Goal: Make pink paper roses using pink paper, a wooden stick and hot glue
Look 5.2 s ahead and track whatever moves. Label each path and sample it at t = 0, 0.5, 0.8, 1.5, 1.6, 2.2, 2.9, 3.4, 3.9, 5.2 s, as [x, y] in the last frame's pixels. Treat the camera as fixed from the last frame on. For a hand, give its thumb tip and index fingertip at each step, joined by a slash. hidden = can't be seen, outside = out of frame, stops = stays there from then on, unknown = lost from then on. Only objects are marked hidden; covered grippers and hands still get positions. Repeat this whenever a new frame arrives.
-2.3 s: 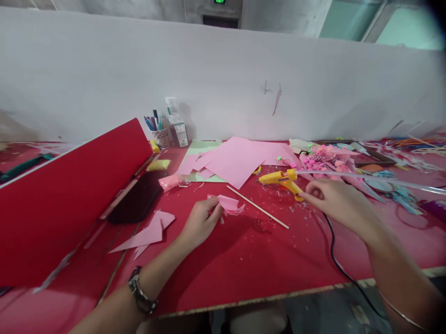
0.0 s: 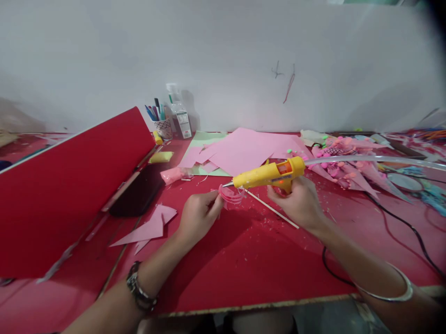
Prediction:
yellow hot glue gun: [272, 173] [272, 174] [272, 173] [271, 173] [270, 173] [269, 173] [268, 173] [267, 173] [279, 167] [297, 178]
curled pink paper petals: [231, 194] [230, 193] [229, 192] [227, 191] [227, 191] [226, 190] [226, 191] [226, 192] [218, 184] [217, 234]
left hand: [221, 197]/[216, 217] [220, 197]/[215, 216] [219, 196]/[213, 215] [217, 195]/[213, 214] [218, 195]/[213, 213] [217, 194]/[212, 212] [214, 194]/[210, 212] [214, 194]/[210, 212] [206, 188]/[205, 208] [201, 226]/[201, 230]
right hand: [271, 186]/[276, 185] [272, 186]/[276, 188] [272, 186]/[276, 187] [273, 186]/[274, 182] [273, 186]/[274, 183] [274, 185]/[274, 181] [274, 186]/[275, 183] [274, 186]/[274, 179] [283, 178]/[283, 171] [241, 193]/[234, 195]

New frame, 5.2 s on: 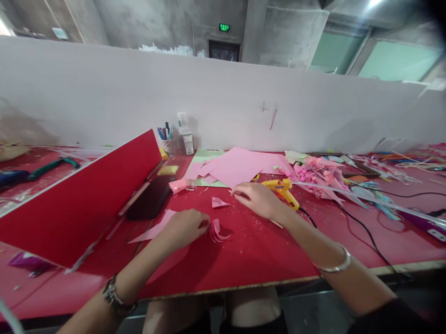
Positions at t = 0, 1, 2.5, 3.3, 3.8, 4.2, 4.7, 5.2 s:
curled pink paper petals: [220, 202] [220, 188] [220, 196] [224, 195] [222, 196] [222, 197] [220, 193] [232, 193]
left hand: [205, 225]/[204, 230] [220, 192]/[221, 184] [221, 197]/[227, 193] [219, 195]/[224, 192] [219, 193]/[224, 190] [219, 194]/[224, 190] [221, 199]/[225, 189] [217, 196]/[222, 185]
right hand: [238, 197]/[232, 199] [228, 190]/[228, 192] [228, 198]/[233, 202] [233, 199]/[233, 201] [234, 199]/[233, 201] [235, 198]/[234, 199] [224, 199]/[222, 194] [238, 193]/[233, 192]

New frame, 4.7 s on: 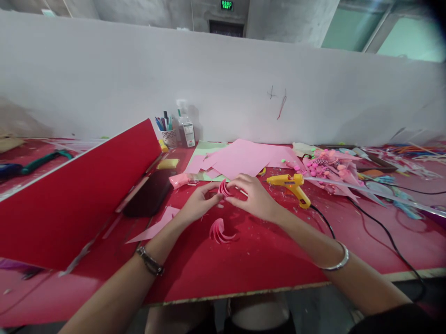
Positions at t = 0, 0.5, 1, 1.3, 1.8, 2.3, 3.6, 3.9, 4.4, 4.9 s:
curled pink paper petals: [224, 189] [237, 190] [242, 222] [236, 230] [232, 226] [231, 227] stops
left hand: [226, 196]/[229, 185] [221, 193]/[226, 181] [213, 230]/[217, 221] [214, 228]/[220, 224] [220, 224]/[225, 222] [219, 229]/[221, 228] [222, 227]/[222, 230] [221, 228]/[220, 231] [222, 227]/[219, 231] [221, 227]/[223, 226]
right hand: [229, 197]/[227, 192] [244, 190]/[239, 189] [246, 215]/[243, 218] [240, 226]/[237, 230] [238, 223]/[235, 222] [236, 223]/[234, 224] [233, 225]/[232, 227] [233, 226]/[233, 229] [234, 225]/[235, 228] [233, 228]/[231, 226]

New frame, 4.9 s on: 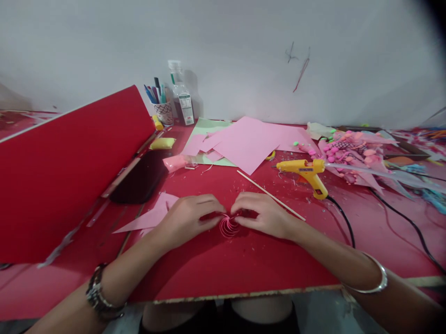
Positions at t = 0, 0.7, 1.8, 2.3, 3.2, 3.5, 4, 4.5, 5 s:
curled pink paper petals: [227, 226] [229, 228] [229, 223] [230, 219] [230, 214] [229, 211] [227, 209] [231, 215] [228, 222]
left hand: [221, 219]/[224, 217] [222, 219]/[221, 223] [222, 217]/[223, 220] [222, 219]/[224, 222] [224, 221]/[226, 203] [221, 213]/[224, 197] [224, 219]/[220, 209] [215, 214]/[226, 211] [218, 227]/[222, 210]
right hand: [236, 221]/[233, 219] [235, 222]/[234, 226] [236, 224]/[232, 221] [237, 226]/[235, 225] [240, 208]/[236, 207] [242, 205]/[236, 202] [237, 218]/[236, 211] [235, 226]/[231, 214] [238, 240]/[242, 211]

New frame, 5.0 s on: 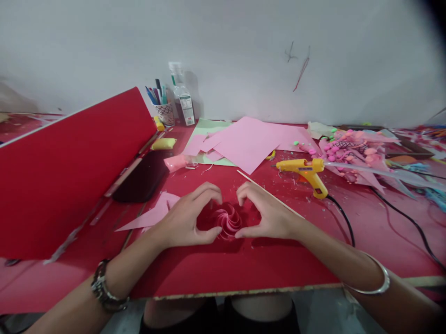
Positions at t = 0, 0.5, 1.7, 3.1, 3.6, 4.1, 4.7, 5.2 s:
curled pink paper petals: [228, 221] [230, 219] [232, 212] [239, 205] [241, 203] [239, 202] [226, 204] [226, 204]
pink paper triangle: [151, 215] [151, 215] [151, 215] [151, 215] [151, 215] [151, 215] [155, 218] [189, 167]
right hand: [237, 238]/[242, 209] [234, 238]/[229, 212] [234, 221]/[229, 208] [239, 213]/[233, 202] [240, 211]/[234, 200] [239, 207]/[232, 196] [291, 216]/[285, 204] [309, 186]/[308, 178]

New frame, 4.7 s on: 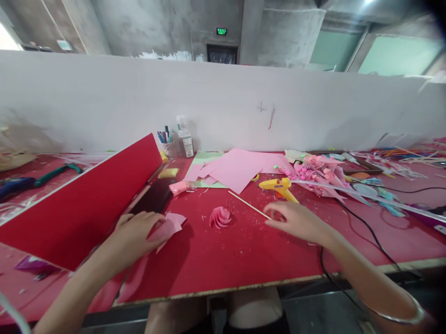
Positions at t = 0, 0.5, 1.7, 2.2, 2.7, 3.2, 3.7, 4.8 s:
yellow hot glue gun: [279, 186] [279, 187] [267, 183] [270, 186] [265, 185] stops
pink paper triangle: [169, 225] [194, 187] [194, 195] [200, 201] [204, 199] [206, 203] [216, 210] [211, 207]
left hand: [169, 232]/[167, 223] [206, 199]/[203, 186] [204, 200]/[205, 196] [204, 205]/[207, 201] [207, 203]/[209, 203] [209, 206]/[212, 204] [216, 215]/[214, 210] [214, 214]/[212, 211]
right hand: [268, 222]/[265, 214] [287, 200]/[286, 195] [272, 191]/[274, 190] [275, 198]/[272, 188] [268, 214]/[264, 210] [219, 215]/[208, 209] [216, 220]/[216, 212] [242, 215]/[234, 212]

